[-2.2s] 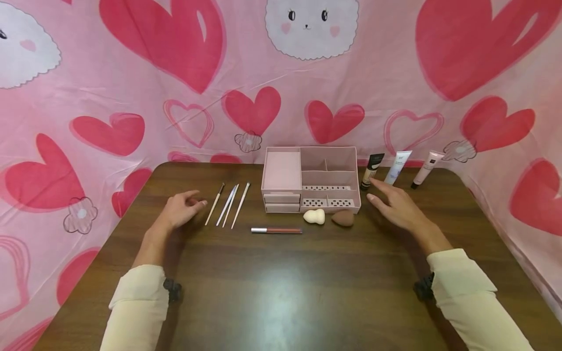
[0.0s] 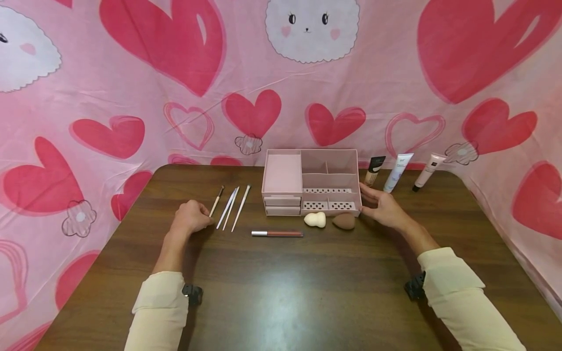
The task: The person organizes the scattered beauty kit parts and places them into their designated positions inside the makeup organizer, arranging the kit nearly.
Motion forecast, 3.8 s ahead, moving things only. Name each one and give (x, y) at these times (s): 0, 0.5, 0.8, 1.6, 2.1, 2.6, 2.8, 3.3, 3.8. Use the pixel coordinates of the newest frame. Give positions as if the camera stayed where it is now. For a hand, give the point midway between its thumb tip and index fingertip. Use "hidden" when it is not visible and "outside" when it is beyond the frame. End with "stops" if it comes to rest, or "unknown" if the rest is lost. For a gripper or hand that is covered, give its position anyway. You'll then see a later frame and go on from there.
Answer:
beige makeup brush with dark tip: (214, 206) (211, 204) (211, 202) (214, 198) (220, 193) (226, 187) (229, 184) (242, 179) (258, 174)
left hand: (208, 222) (205, 221) (207, 222) (208, 215) (216, 211) (223, 204) (226, 202) (241, 195) (257, 190)

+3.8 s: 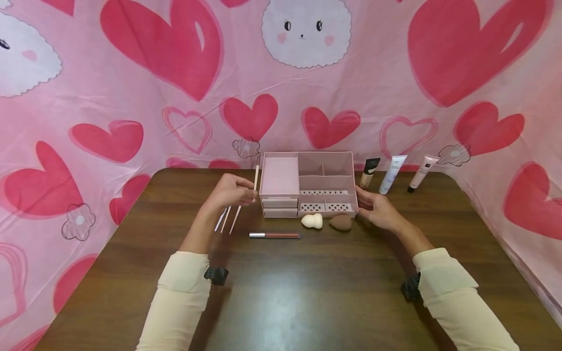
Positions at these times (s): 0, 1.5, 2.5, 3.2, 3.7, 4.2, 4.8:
beige makeup brush with dark tip: (256, 176) (280, 170) (290, 173) (294, 175) stops
left hand: (255, 192) (277, 184) (289, 185) (295, 188) stops

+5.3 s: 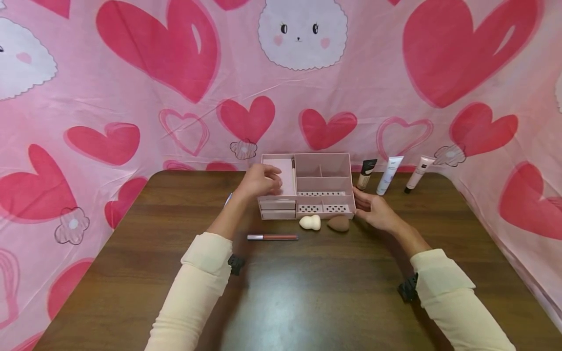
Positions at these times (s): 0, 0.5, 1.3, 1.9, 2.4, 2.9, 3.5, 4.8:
left hand: (281, 178) (260, 171) (232, 183) (219, 204) (217, 212) stops

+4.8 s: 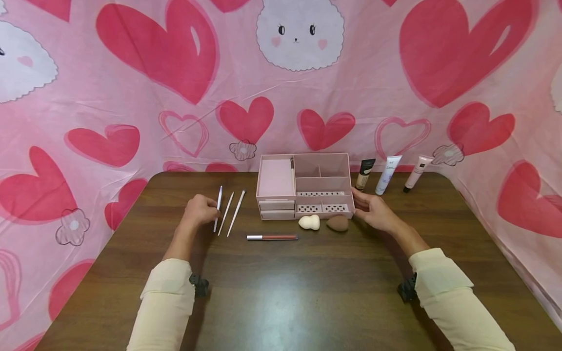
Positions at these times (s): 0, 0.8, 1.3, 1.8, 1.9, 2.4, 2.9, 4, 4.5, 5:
lavender-white makeup pencil: (218, 209) (226, 199) (231, 197) (236, 193) (237, 192) (245, 186) (254, 179) (269, 172) (279, 172) (284, 175)
left hand: (216, 213) (224, 203) (228, 201) (234, 196) (235, 195) (244, 188) (253, 179) (269, 172) (279, 174) (285, 177)

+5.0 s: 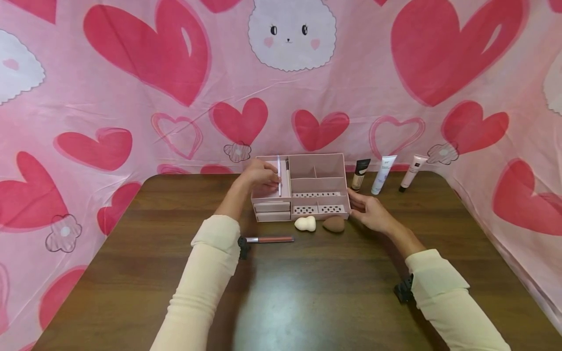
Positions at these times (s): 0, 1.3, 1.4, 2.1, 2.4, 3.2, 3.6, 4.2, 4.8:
left hand: (280, 178) (285, 182) (284, 180) (268, 171) (260, 169) (225, 185) (217, 200) (219, 210) (220, 215)

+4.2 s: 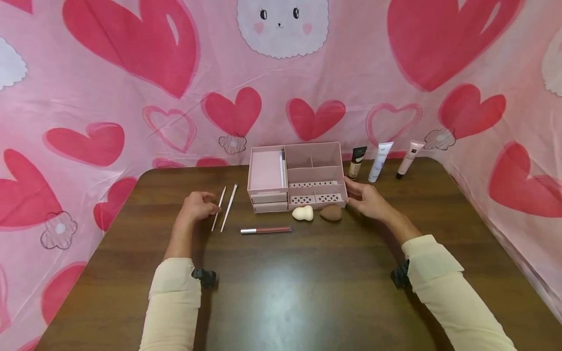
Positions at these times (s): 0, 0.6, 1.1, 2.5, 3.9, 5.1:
thin pale pink makeup brush: (219, 209) (218, 209) (219, 209) (221, 205) (233, 189) (247, 176)
left hand: (216, 204) (216, 209) (217, 208) (219, 204) (231, 187) (246, 174)

